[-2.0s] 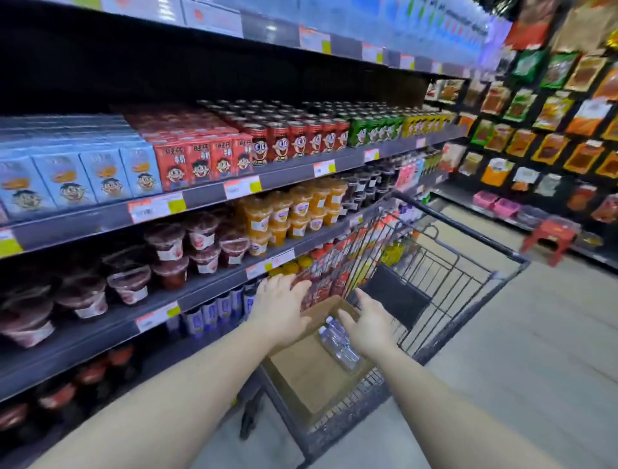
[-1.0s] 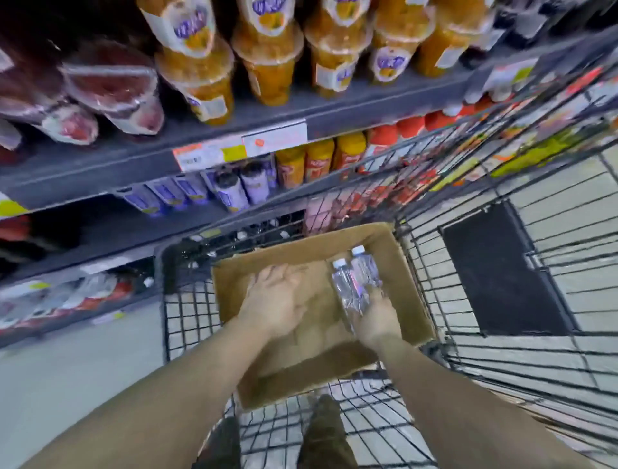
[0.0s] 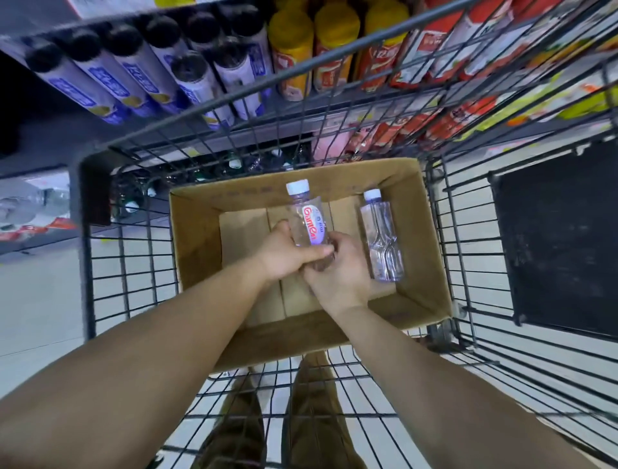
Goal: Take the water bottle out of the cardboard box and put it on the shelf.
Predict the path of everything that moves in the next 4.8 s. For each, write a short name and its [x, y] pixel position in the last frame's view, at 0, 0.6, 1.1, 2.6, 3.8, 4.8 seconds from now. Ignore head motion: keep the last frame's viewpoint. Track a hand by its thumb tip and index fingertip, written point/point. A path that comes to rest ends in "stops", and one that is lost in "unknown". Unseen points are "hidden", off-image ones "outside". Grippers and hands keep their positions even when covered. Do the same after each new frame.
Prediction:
clear Ganten water bottle: [309, 224] [265, 248] [189, 250] hidden hidden hidden
clear Ganten water bottle: [381, 236] [369, 225] [255, 251] hidden hidden hidden
left hand: [326, 254]/[314, 234] [276, 263]/[268, 239] [206, 286]/[204, 234] unknown
right hand: [304, 262]/[321, 236] [343, 250]/[371, 243] [233, 309]/[238, 258] unknown

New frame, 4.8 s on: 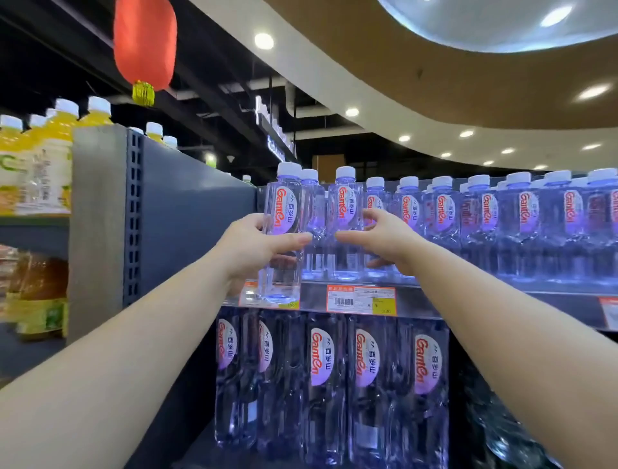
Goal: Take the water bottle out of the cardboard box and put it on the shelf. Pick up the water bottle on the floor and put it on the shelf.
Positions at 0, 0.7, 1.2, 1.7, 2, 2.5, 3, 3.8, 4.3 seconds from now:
clear Ganten water bottle: [284, 233] [291, 239] [358, 219] [386, 223] [380, 225] [384, 214] stops
left hand: [313, 241]/[290, 226] [325, 241]/[293, 228] [390, 218]/[360, 213] [341, 240]/[327, 231] [342, 250]/[327, 239] [327, 250]/[312, 238] outside unknown
right hand: [334, 234]/[360, 209] [332, 229]/[361, 207] [343, 246]/[356, 220] [370, 243]/[399, 213] [362, 244]/[389, 212] [376, 208]/[401, 193] outside/[145, 416] unknown

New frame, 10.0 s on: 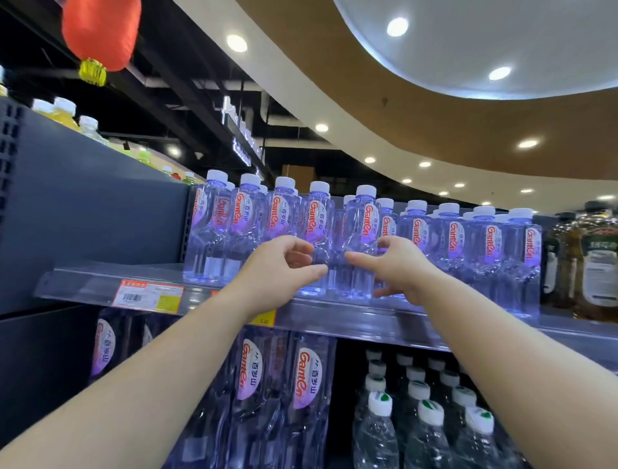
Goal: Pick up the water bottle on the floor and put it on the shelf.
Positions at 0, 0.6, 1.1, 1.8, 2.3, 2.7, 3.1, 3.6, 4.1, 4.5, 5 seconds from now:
left hand: [326, 267]/[315, 252] [322, 271]/[311, 257] [201, 321]/[184, 271] unknown
right hand: [343, 255]/[367, 243] [331, 254]/[362, 238] [225, 276]/[244, 238] unknown

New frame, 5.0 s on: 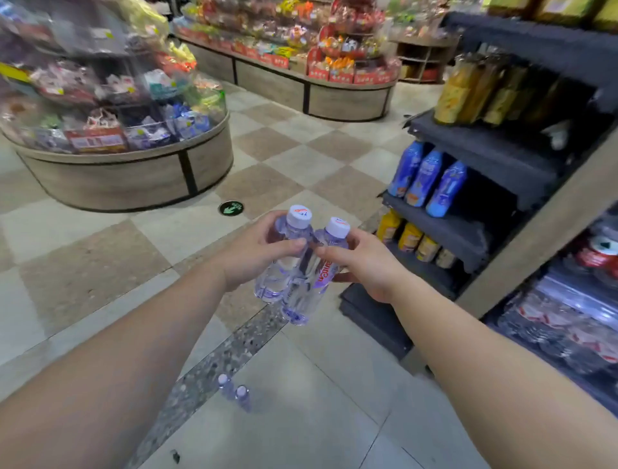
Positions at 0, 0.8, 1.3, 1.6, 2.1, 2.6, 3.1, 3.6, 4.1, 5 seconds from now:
clear Ganten water bottle: [284, 254] outside hidden hidden hidden hidden hidden hidden hidden hidden

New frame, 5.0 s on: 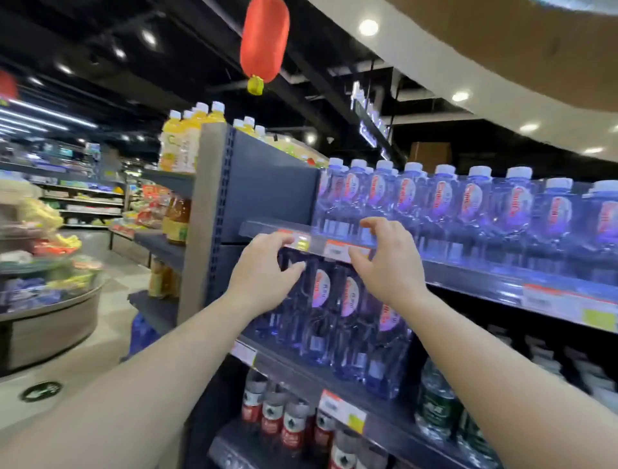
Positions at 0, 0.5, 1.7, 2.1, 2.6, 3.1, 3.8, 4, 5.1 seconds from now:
clear Ganten water bottle: hidden hidden outside outside outside outside outside outside [415, 358]
clear Ganten water bottle: hidden hidden outside outside outside outside outside outside [352, 328]
left hand: [302, 265]/[293, 242] outside outside outside outside outside outside outside [389, 325]/[398, 283]
right hand: [353, 248]/[361, 224] outside outside outside outside outside outside outside [400, 298]/[443, 283]

